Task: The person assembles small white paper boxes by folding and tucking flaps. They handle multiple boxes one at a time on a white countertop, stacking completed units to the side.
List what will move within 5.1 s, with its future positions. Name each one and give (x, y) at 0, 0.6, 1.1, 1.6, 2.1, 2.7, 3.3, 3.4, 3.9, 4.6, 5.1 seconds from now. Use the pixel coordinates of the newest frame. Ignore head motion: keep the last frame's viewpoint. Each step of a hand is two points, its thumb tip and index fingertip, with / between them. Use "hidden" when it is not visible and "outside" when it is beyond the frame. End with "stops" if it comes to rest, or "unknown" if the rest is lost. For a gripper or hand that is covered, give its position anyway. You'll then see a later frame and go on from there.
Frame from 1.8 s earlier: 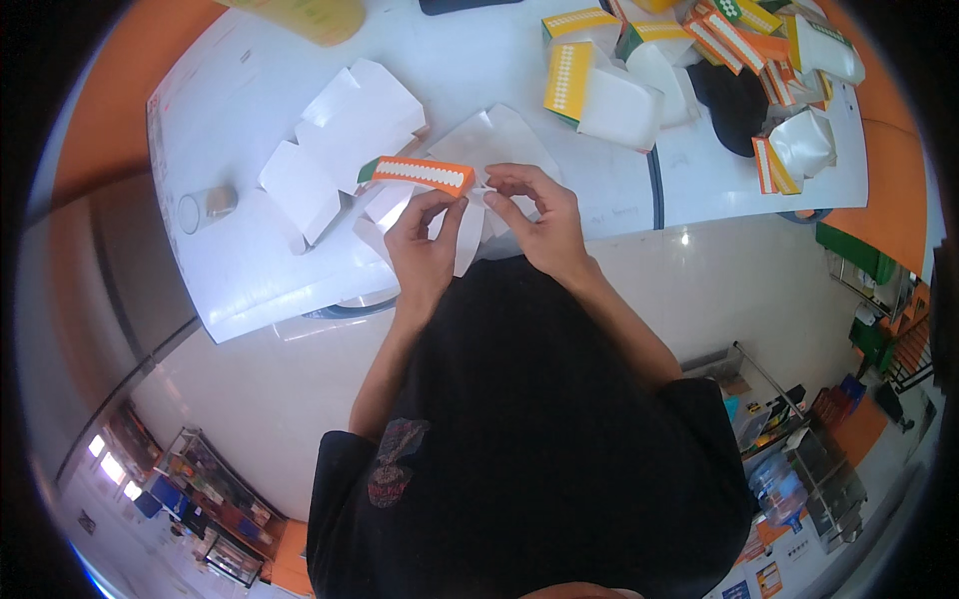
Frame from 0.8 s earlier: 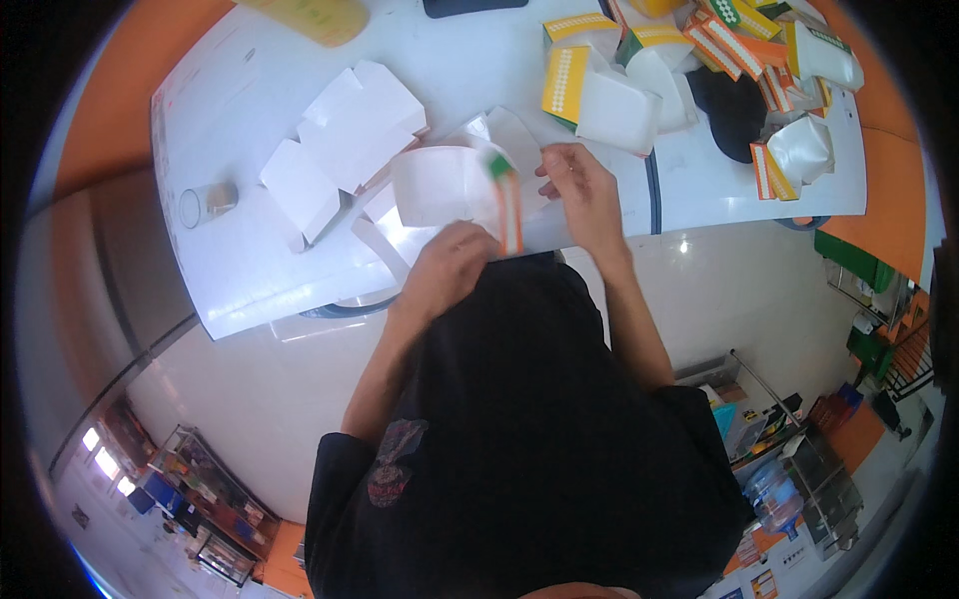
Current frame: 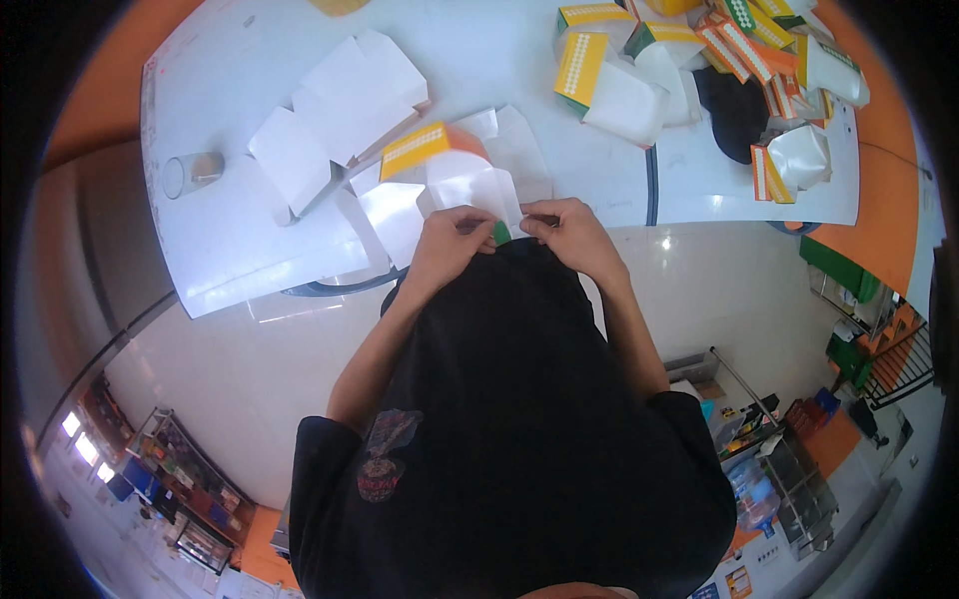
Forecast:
white paper box with yellow, orange and green print: (453, 177) (437, 189) (416, 199) (658, 104) (669, 91) stops
white paper box with yellow, orange and green print: (502, 144) (502, 144) (502, 144) (502, 144) (457, 170) (475, 138) (442, 144) (451, 135) (443, 127) (446, 144) (460, 134)
left hand: (490, 225)/(493, 224) (488, 245)/(494, 232) (465, 214)/(479, 201) (463, 275)/(490, 226) (483, 208)/(486, 196) (472, 203)/(479, 172) (465, 180)/(469, 160) (477, 181)/(483, 154) (476, 163)/(475, 143) (492, 168)/(487, 142) (490, 163)/(486, 130)
right hand: (526, 226)/(522, 210) (509, 236)/(503, 221) (487, 237)/(477, 202) (721, 132)/(729, 114) (654, 157)/(658, 146) (504, 172)/(506, 159) (501, 186)/(490, 161) (504, 187)/(501, 167) (497, 162)/(500, 142) (505, 163)/(497, 147) (502, 150)/(512, 129)

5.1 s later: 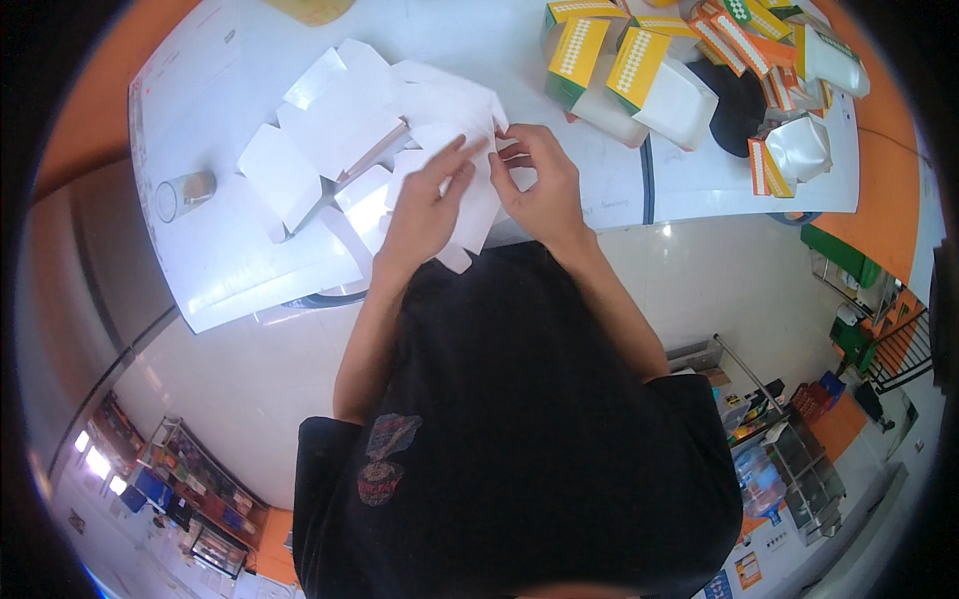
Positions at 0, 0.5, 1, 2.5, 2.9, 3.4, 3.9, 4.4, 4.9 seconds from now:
white paper box with yellow, orange and green print: (447, 150) (456, 168) (456, 169) (451, 133) (421, 161) (413, 181) (411, 165) (393, 148) (384, 162)
left hand: (480, 173)/(475, 139) (469, 153)/(465, 143) (469, 161)/(465, 145) (473, 247)/(489, 201) (471, 201)/(469, 184) (477, 219)/(477, 195) (483, 221)/(483, 198) (479, 152)/(446, 149) (449, 162)/(429, 155)
right hand: (492, 159)/(501, 137) (499, 155)/(497, 131) (497, 158)/(497, 141) (537, 160)/(520, 160) (504, 191)/(499, 186) (497, 209)/(497, 194) (480, 209)/(489, 192) (470, 210)/(460, 178) (469, 215)/(455, 193)

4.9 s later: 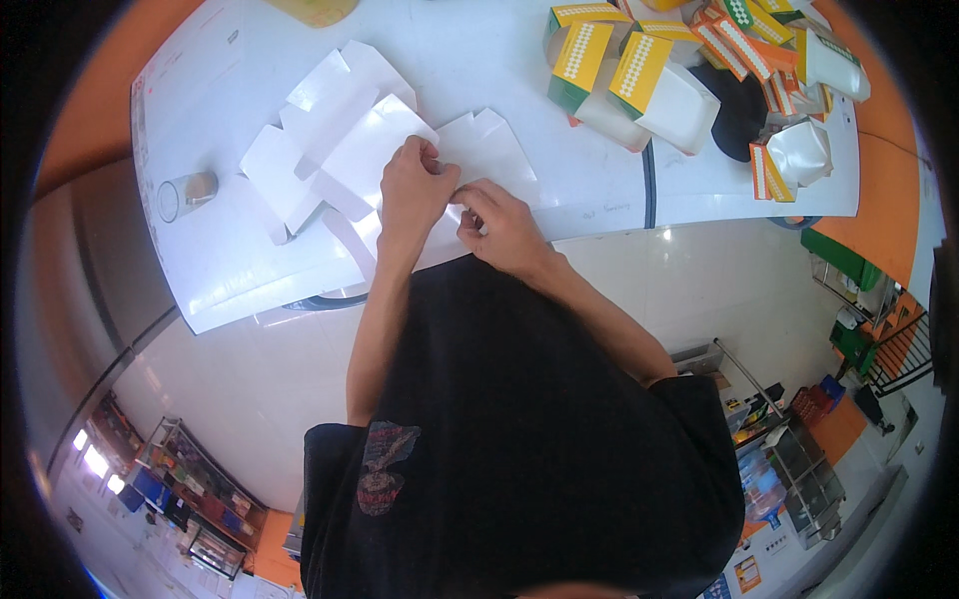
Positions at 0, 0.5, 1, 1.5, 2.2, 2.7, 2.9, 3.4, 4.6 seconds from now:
white paper box with yellow, orange and green print: (387, 165) (407, 183) (416, 184) (417, 205) (443, 153) (448, 161) (445, 167) (420, 174) (414, 216)
left hand: (451, 165)/(431, 159) (454, 193)/(448, 179) (457, 201)/(454, 187) (466, 205)/(460, 185) (467, 153)/(458, 137) (474, 169)/(472, 157) (472, 173)/(471, 160) (477, 186)/(474, 179) (485, 265)/(486, 240)
right hand: (471, 219)/(457, 197) (482, 191)/(481, 167) (475, 191)/(472, 177) (472, 195)/(472, 186) (495, 173)/(496, 143) (500, 173)/(503, 153) (501, 173)/(502, 156) (518, 166)/(502, 158) (498, 249)/(490, 233)

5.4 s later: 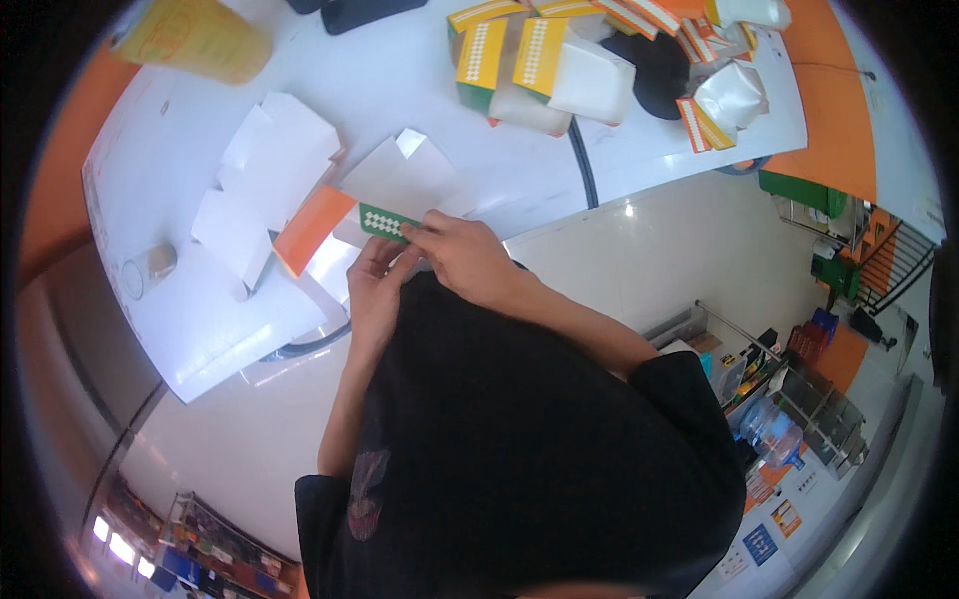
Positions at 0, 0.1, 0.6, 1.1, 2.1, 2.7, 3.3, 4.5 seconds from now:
white paper box with yellow, orange and green print: (348, 232) (339, 233) (439, 111) outside stops
white paper box with yellow, orange and green print: (405, 183) (405, 183) (405, 183) (378, 206) (378, 199) (371, 221) (412, 177) (407, 197)
left hand: (415, 251)/(410, 233) (408, 241)/(402, 221) (415, 252)/(411, 206) (421, 248)/(415, 222) (401, 216)/(396, 216) (400, 219)/(393, 202) (425, 215)/(420, 191) (436, 218)/(430, 196)
right hand: (430, 254)/(408, 232) (419, 248)/(398, 223) (524, 161)/(542, 119) (655, 93)/(660, 78) (425, 207)/(427, 217) (426, 216)/(412, 190) (456, 172)/(458, 166) (431, 196)/(440, 167)

